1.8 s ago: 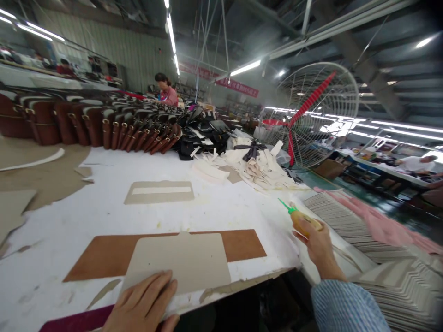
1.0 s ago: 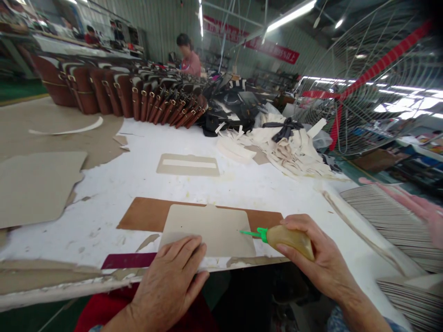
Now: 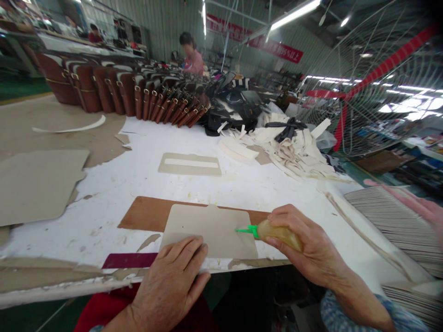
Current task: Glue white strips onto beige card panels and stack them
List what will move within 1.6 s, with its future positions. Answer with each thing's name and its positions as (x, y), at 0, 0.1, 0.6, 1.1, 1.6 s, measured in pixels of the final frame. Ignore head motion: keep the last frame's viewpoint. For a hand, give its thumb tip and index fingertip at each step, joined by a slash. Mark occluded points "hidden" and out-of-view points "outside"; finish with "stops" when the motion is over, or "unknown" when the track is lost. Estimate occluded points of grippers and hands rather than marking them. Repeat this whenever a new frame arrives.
glue bottle with green nozzle: (278, 233) (278, 232) (286, 238) (250, 228) (223, 224)
left hand: (207, 268)/(209, 249) (207, 268)/(208, 249) (208, 267)/(209, 249) (175, 258)/(183, 250) (174, 256)/(181, 247)
right hand: (267, 235)/(267, 231) (269, 235)/(268, 230) (274, 240)/(274, 233) (243, 230)/(246, 218) (215, 228)/(216, 216)

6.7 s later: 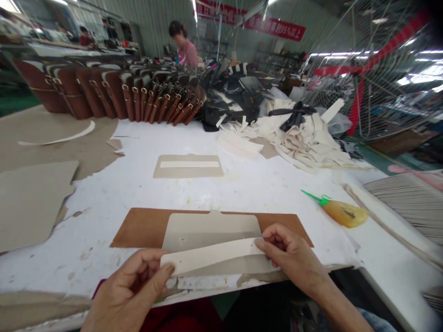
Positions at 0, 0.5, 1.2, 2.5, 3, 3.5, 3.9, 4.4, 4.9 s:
white strip: (213, 254) (210, 244) (211, 242) (215, 242) stops
left hand: (173, 261)/(167, 262) (170, 248)/(163, 246) (172, 246)/(162, 245) (169, 242)/(174, 247) (169, 240)/(173, 247) (169, 244)/(182, 243) (194, 274)/(199, 244) (196, 283)/(196, 240) (165, 270)/(168, 242)

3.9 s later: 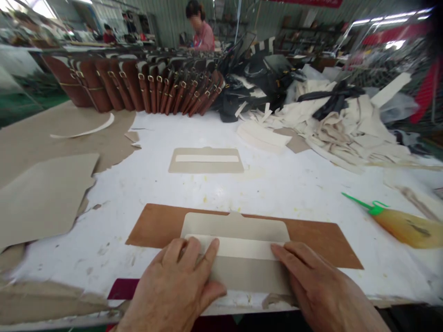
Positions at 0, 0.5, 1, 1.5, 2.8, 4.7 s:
beige card panel: (235, 251) (235, 251) (236, 256) (236, 269) (202, 164) (205, 162)
beige card panel: (43, 198) (43, 198) (43, 198) (43, 198) (43, 198) (90, 213)
white strip: (237, 247) (236, 247) (236, 254) (236, 267) (202, 162) (205, 159)
left hand: (211, 280)/(216, 247) (212, 289)/(213, 243) (180, 275)/(183, 245) (164, 261)/(168, 234) (182, 164)/(177, 157) outside/(17, 169)
right hand: (301, 272)/(272, 249) (300, 288)/(269, 250) (290, 266)/(282, 242) (301, 242)/(294, 228) (225, 167)/(229, 157) (177, 315)/(157, 277)

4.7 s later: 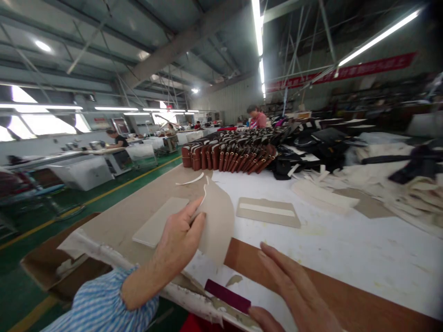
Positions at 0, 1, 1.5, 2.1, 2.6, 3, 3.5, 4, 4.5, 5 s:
beige card panel: (215, 223) (332, 308) (323, 303) (319, 300) (321, 303) (326, 303) (324, 299) (323, 299) (323, 299) (326, 301)
left hand: (202, 213)/(206, 199) outside/(300, 313) outside/(298, 314) outside/(301, 308) outside/(312, 310) outside/(314, 314) outside/(316, 321) outside/(316, 321) outside/(316, 323) outside/(310, 322)
right hand: (259, 299)/(254, 259) outside outside/(390, 321) outside unknown

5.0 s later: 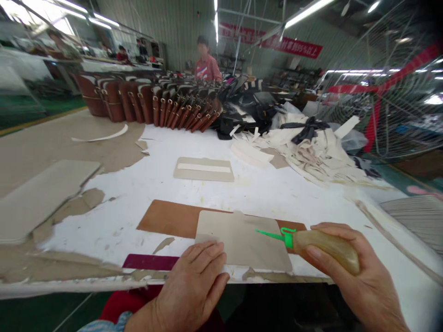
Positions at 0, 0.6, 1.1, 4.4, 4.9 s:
glue bottle with green nozzle: (324, 248) (258, 237) (253, 234) (350, 223) (350, 223)
beige card panel: (241, 240) (231, 240) (232, 239) (239, 239) (239, 239)
white strip: hidden hidden hidden (245, 174) (235, 268)
left hand: (223, 272)/(228, 258) (200, 261)/(207, 255) (200, 261)/(207, 254) (178, 241)/(177, 215) (194, 244)/(192, 240)
right hand: (307, 244)/(315, 234) (250, 238)/(254, 227) (245, 234)/(247, 223) (268, 192)/(267, 200) (274, 268)/(271, 276)

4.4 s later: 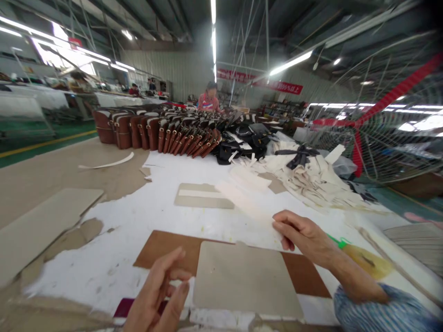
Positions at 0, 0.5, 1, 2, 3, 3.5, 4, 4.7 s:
white strip: (248, 203) (244, 317) (243, 275) (242, 272) (241, 272) (251, 279) stops
left hand: (182, 281)/(181, 250) (199, 286)/(196, 279) (213, 272)/(203, 284) (209, 263)/(199, 280) (209, 265)/(197, 280) (209, 292)/(210, 310) (205, 268)/(202, 282) (204, 267)/(202, 280)
right hand: (272, 223)/(272, 231) (287, 318)/(284, 328) (281, 271)/(287, 275) (284, 269)/(289, 276) (284, 271)/(289, 280) (284, 280)/(288, 288) (288, 282)/(290, 288) (287, 284)/(291, 291)

